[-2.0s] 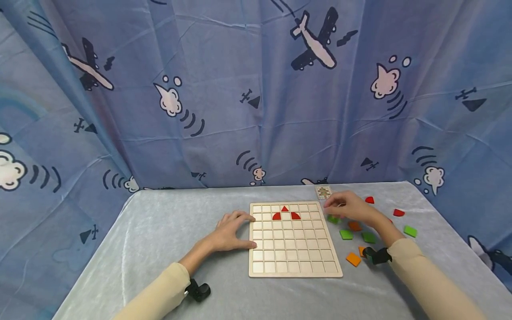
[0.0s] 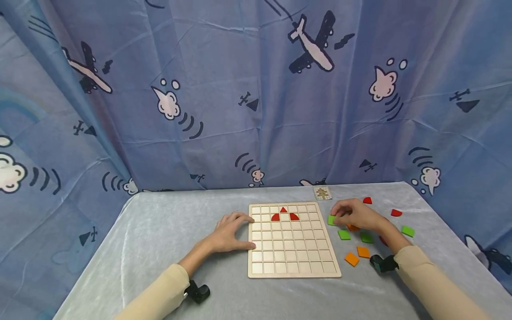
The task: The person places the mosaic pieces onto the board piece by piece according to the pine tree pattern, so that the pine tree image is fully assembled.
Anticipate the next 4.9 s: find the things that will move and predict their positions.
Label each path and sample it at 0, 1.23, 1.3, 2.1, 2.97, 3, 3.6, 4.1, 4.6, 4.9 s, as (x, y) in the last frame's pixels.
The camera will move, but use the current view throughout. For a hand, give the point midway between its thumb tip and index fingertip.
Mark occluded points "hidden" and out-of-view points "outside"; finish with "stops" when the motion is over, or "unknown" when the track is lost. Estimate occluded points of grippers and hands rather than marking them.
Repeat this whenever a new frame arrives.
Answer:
green square tile: (332, 220) (316, 210) (314, 210) (292, 215) (285, 216) stops
right hand: (340, 219) (325, 208) (323, 207) (302, 211) (294, 212) (294, 212) (294, 212) (294, 213) (309, 212) (326, 211)

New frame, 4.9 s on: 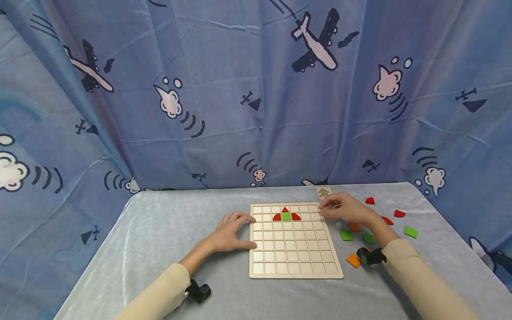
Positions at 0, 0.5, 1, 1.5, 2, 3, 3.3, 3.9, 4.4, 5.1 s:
orange square tile: (354, 228) (354, 228) (354, 228) (355, 226) (356, 228) (342, 221) (335, 217) (322, 221) (310, 223) (293, 223)
right hand: (328, 211) (349, 212) (360, 221) (362, 226) (363, 226) (350, 218) (343, 216) (331, 218) (318, 220) (302, 221)

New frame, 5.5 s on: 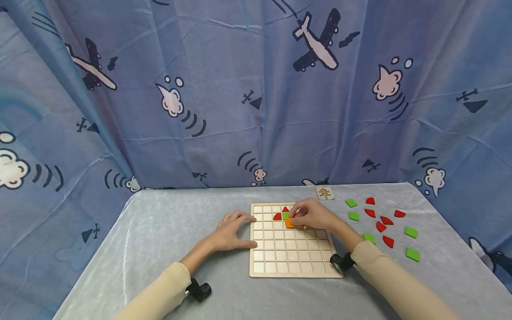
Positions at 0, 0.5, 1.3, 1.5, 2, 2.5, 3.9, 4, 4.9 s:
right hand: (299, 220) (298, 221) (307, 220) (313, 220) (327, 220) (344, 222) (354, 235) (354, 235) (356, 230)

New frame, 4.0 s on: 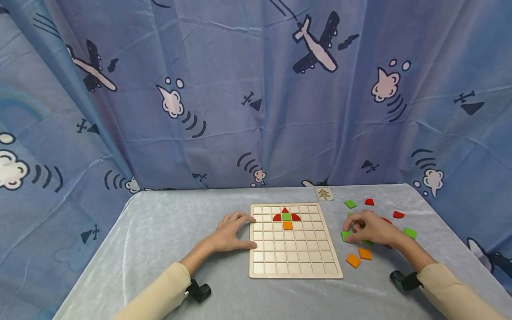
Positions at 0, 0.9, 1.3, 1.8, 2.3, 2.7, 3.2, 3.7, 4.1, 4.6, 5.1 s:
green square tile: (346, 236) (347, 234) (341, 227) (329, 225) (315, 227) (303, 225) (289, 223) (281, 224) stops
right hand: (353, 235) (355, 231) (348, 224) (336, 224) (323, 224) (311, 222) (298, 219) (290, 221) (288, 223) (287, 222) (296, 220)

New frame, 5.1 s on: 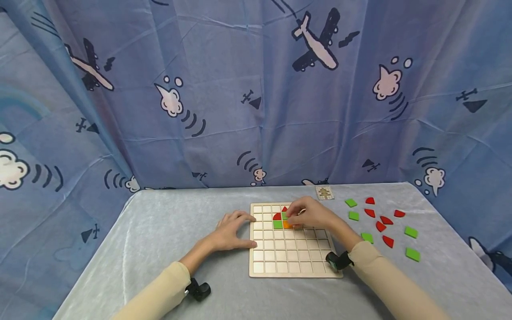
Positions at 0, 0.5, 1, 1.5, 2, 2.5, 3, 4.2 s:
green square tile: (367, 237) (367, 237) (367, 237) (367, 237) (367, 237) (366, 236) (368, 238) (346, 226)
right hand: (296, 219) (322, 217) (349, 220) (364, 226) (372, 234) (373, 237) (374, 237) (353, 223)

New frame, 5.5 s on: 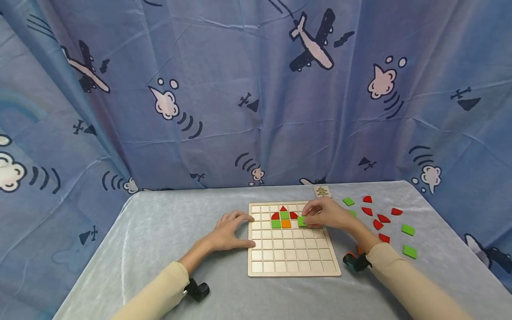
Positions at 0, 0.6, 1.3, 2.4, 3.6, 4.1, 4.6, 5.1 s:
red quarter-circle tile: (385, 238) (385, 238) (385, 238) (385, 238) (385, 238) (383, 236) (379, 233) (370, 229)
right hand: (312, 220) (305, 222) (307, 221) (337, 220) (385, 233) (384, 238) (384, 236) (375, 228)

